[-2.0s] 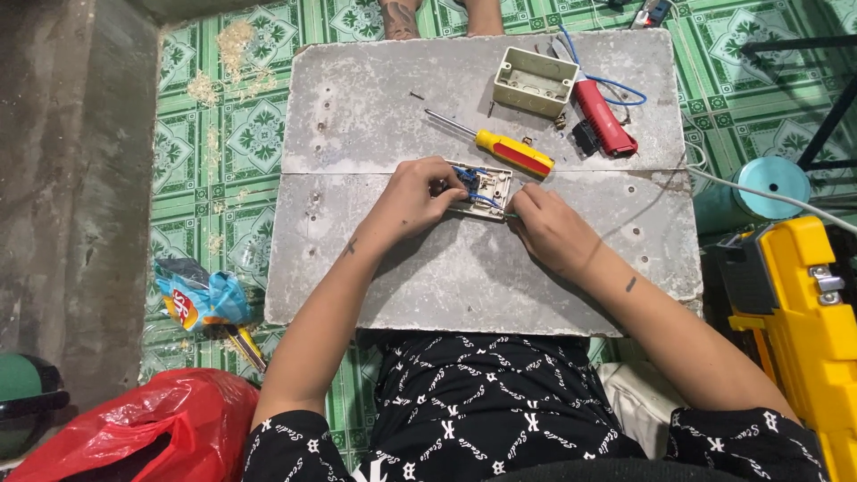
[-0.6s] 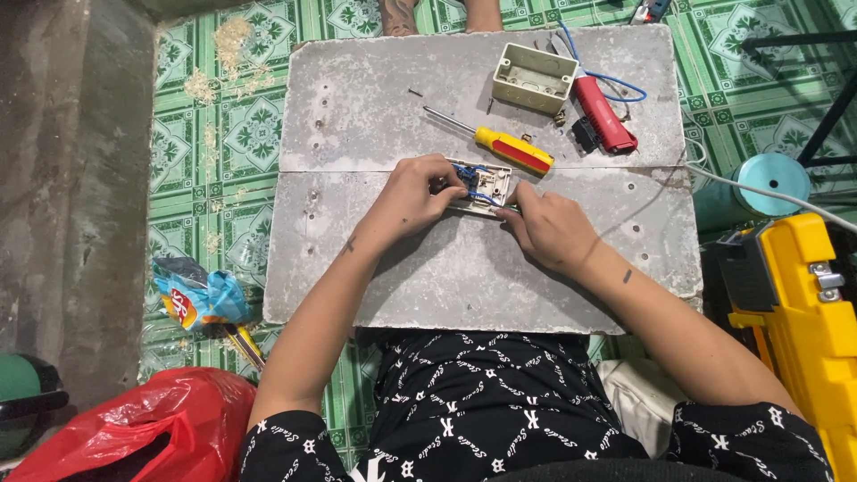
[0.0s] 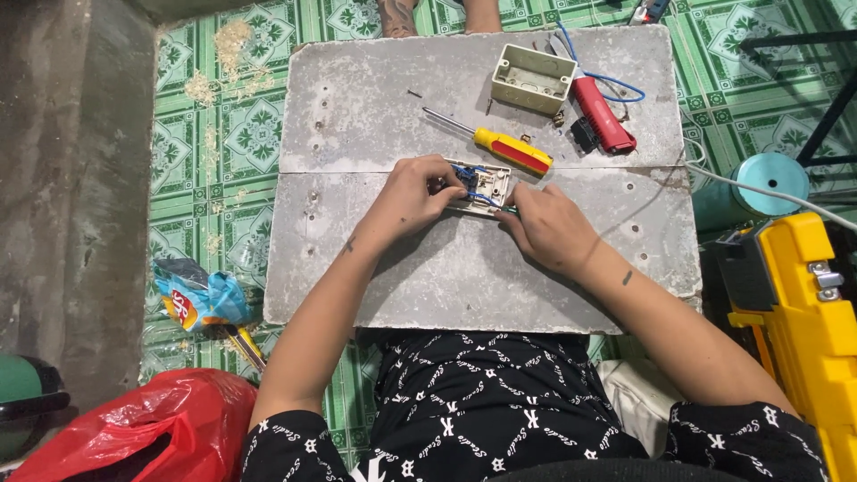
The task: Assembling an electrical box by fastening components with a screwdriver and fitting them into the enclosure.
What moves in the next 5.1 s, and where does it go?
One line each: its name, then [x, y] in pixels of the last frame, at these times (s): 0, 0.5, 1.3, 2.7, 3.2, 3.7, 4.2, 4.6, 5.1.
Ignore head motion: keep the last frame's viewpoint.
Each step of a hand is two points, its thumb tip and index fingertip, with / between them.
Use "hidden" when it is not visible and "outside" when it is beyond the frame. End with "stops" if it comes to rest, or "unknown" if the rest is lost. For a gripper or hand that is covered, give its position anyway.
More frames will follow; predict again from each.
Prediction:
white switch plate with blue wires: [473, 187] [471, 188] [479, 191] [480, 194] [478, 194] [478, 196] [473, 200] [467, 199] [469, 207]
small green-handled screwdriver: [508, 209] [514, 207] [512, 210] [517, 208] [518, 214] [533, 208] [549, 206] [544, 214] [544, 214]
left hand: [457, 194]/[459, 191] [456, 195]/[458, 193] [463, 199]/[461, 196] [463, 201]/[464, 200] [465, 202]/[464, 200] [463, 203]/[461, 198] [461, 215]/[459, 200] [444, 211]/[446, 197] [447, 205]/[463, 188]
right hand: [499, 214]/[511, 203] [501, 208]/[510, 211] [508, 214]/[520, 210] [514, 221]/[514, 205] [511, 224]/[514, 213] [520, 216]/[523, 203] [539, 202]/[536, 190] [585, 475]/[587, 468] [500, 197]/[477, 192]

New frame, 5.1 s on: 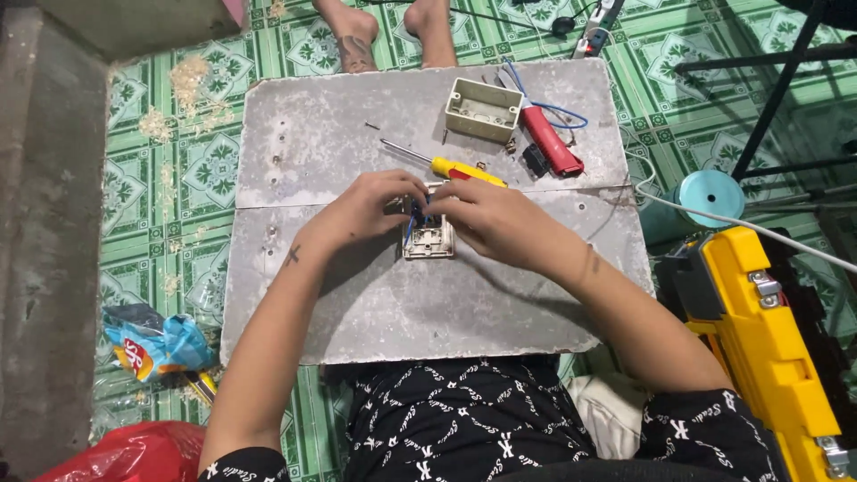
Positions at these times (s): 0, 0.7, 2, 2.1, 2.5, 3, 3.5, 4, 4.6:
small green-handled screwdriver: [499, 227] [499, 227] [499, 227] [499, 227] [499, 227] [499, 227] [498, 215] [482, 215] [466, 215]
left hand: [408, 223]/[422, 206] [423, 230]/[428, 198] [423, 225]/[425, 217] [423, 226]/[424, 217] [424, 224]/[424, 217] [431, 224]/[427, 217] [430, 214]/[419, 186] [423, 203]/[437, 185] [417, 203]/[419, 200]
right hand: [456, 213]/[434, 210] [452, 213]/[438, 208] [457, 216]/[443, 213] [457, 215]/[443, 212] [453, 216]/[444, 215] [474, 195]/[464, 183] [503, 226]/[506, 213] [485, 217]/[493, 223] [477, 219]/[468, 211]

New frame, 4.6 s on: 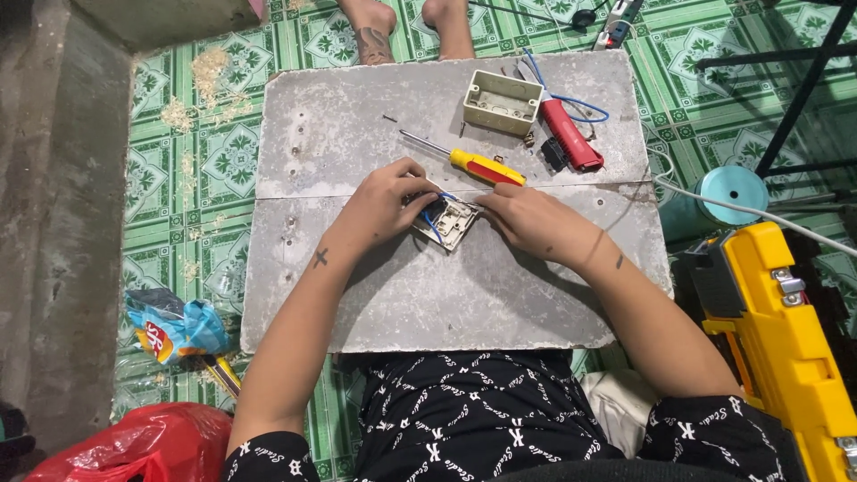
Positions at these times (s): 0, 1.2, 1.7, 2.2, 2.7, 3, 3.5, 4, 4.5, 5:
small green-handled screwdriver: [481, 209] [474, 196] [482, 200] [477, 198] [477, 198] [477, 195] [480, 191] stops
right hand: [492, 213]/[483, 205] [486, 213]/[473, 199] [487, 210]/[474, 194] [483, 209]/[477, 194] [484, 207]/[478, 191] [485, 207]/[475, 190] [489, 202]/[476, 187] [488, 202]/[484, 187] [489, 202]/[492, 187] [489, 202]/[491, 189]

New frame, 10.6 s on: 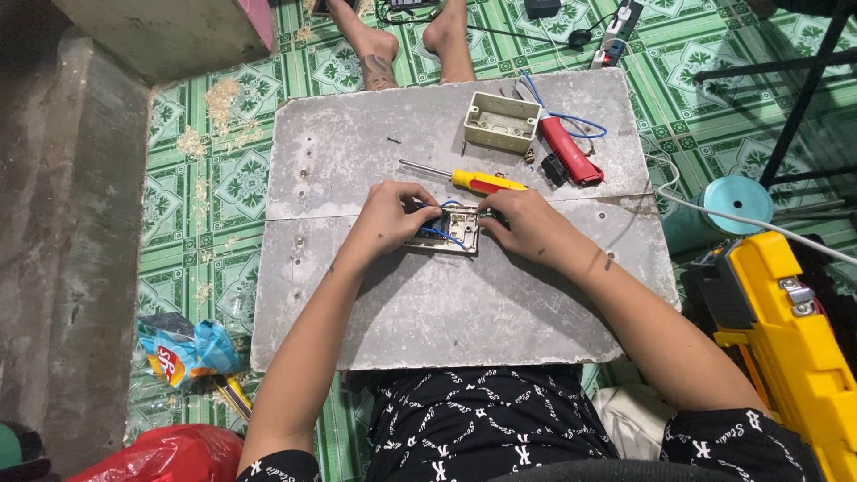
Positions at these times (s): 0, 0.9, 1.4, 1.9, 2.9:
small green-handled screwdriver: [483, 212] [476, 212] [484, 217] [477, 219] [514, 240]
left hand: [433, 213]/[436, 206] [434, 212]/[436, 205] [434, 213]/[438, 206] [434, 215]/[437, 208] [441, 337]/[428, 297]
right hand: [486, 222]/[482, 210] [481, 219]/[479, 217] [484, 225]/[490, 229] [479, 218]/[487, 240] [577, 349]/[500, 300]

